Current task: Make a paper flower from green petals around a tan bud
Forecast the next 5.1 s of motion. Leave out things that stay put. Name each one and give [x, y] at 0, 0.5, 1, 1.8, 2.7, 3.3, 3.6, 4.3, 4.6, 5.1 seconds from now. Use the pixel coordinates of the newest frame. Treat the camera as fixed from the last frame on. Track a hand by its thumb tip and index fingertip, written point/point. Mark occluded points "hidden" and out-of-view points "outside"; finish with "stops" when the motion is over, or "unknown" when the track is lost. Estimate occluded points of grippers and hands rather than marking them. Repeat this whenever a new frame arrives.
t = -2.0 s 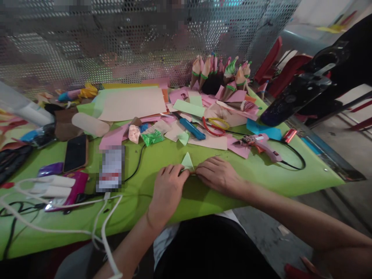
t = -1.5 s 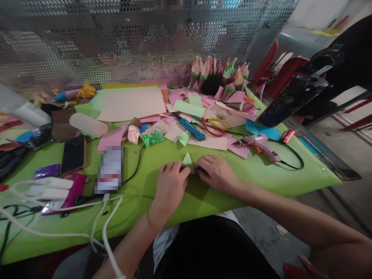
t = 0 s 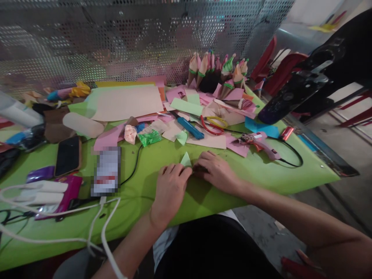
light green paper petal: [185, 161] [185, 164] [185, 164] [185, 160] [186, 158] [185, 160] [186, 159] stops
left hand: [185, 176]/[190, 174] [186, 186]/[192, 176] [185, 188]/[193, 177] [186, 180]/[192, 169] [183, 174]/[191, 162] [181, 180]/[188, 168] [184, 180]/[188, 165] [185, 175]/[188, 160] [186, 170]/[188, 155] [183, 175]/[186, 159]
right hand: [196, 171]/[196, 172] [194, 170]/[195, 174] [195, 170]/[195, 174] [199, 168]/[191, 167] [200, 171]/[190, 168] [199, 169]/[190, 166] [198, 170]/[191, 166] [196, 170]/[186, 161] [193, 170]/[189, 159] [194, 169]/[189, 158]

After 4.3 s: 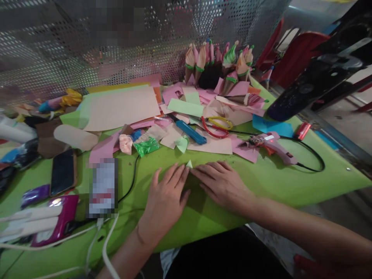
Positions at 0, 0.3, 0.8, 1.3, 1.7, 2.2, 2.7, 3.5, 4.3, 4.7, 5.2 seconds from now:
left hand: [187, 187]/[190, 169] [189, 181]/[190, 163] [185, 186]/[188, 168] [188, 181]/[188, 163] [189, 174]/[188, 158] [187, 174]/[188, 156] [189, 178]/[188, 159] [190, 175]/[187, 158] [190, 178]/[188, 159] stops
right hand: [200, 181]/[188, 170] [197, 179]/[191, 168] [197, 178]/[191, 165] [198, 177]/[191, 164] [197, 174]/[192, 159] [195, 176]/[191, 164] [196, 180]/[189, 167] [197, 175]/[191, 163] stops

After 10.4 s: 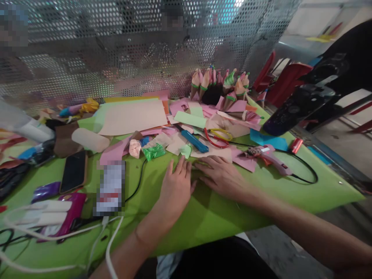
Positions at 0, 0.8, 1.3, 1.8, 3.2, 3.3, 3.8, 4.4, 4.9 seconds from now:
light green paper petal: hidden hidden hidden hidden [190, 172] [186, 166] [172, 148] [170, 150] [178, 153]
left hand: [195, 182]/[190, 165] [193, 181]/[190, 165] [192, 181]/[191, 165] [193, 176]/[190, 162] [185, 173]/[191, 170] [180, 168]/[186, 166] [176, 149]/[175, 143] [175, 150]/[173, 145] [181, 153]/[181, 150]
right hand: [201, 178]/[194, 167] [201, 179]/[193, 169] [201, 179]/[192, 169] [200, 177]/[193, 167] [206, 174]/[199, 174] [207, 173]/[200, 174] [205, 168]/[199, 166] [189, 152]/[188, 150] [194, 148]/[190, 148]

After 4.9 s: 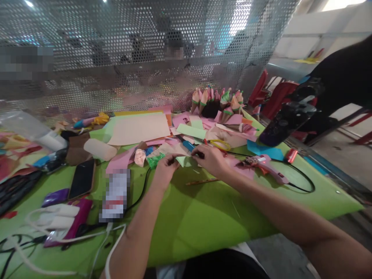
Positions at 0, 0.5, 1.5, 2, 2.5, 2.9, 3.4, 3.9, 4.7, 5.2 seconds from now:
light green paper petal: [181, 161] [181, 166] [181, 159] [183, 162] [184, 160] [183, 158] [185, 156] stops
left hand: [184, 161]/[184, 158] [183, 170]/[184, 159] [185, 163]/[182, 150] [184, 165]/[187, 167] [186, 162]/[184, 162] [184, 160]/[186, 160] [183, 157]/[186, 161] [183, 157]/[186, 160] [180, 155]/[180, 157] [179, 156]/[180, 158]
right hand: [195, 157]/[192, 157] [190, 162]/[184, 160] [192, 159]/[188, 157] [187, 161]/[184, 155] [187, 154]/[192, 157] [189, 151]/[195, 155] [189, 153]/[194, 155] stops

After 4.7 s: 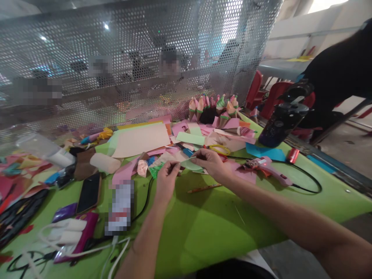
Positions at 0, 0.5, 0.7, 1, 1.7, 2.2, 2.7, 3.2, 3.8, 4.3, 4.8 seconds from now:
left hand: [180, 163]/[181, 165] [179, 164]/[181, 166] [186, 167]/[189, 168] [180, 165]/[178, 175] [189, 168]/[194, 172] [188, 170]/[187, 180] [189, 169]/[188, 178] [189, 171]/[186, 181] [189, 172]/[188, 180] stops
right hand: [189, 160]/[192, 160] [189, 159]/[193, 160] [187, 165]/[191, 165] [191, 161]/[184, 157] [189, 166]/[197, 165] [190, 159]/[198, 161] [191, 158]/[197, 161] [191, 159]/[195, 161] [190, 160]/[196, 162] stops

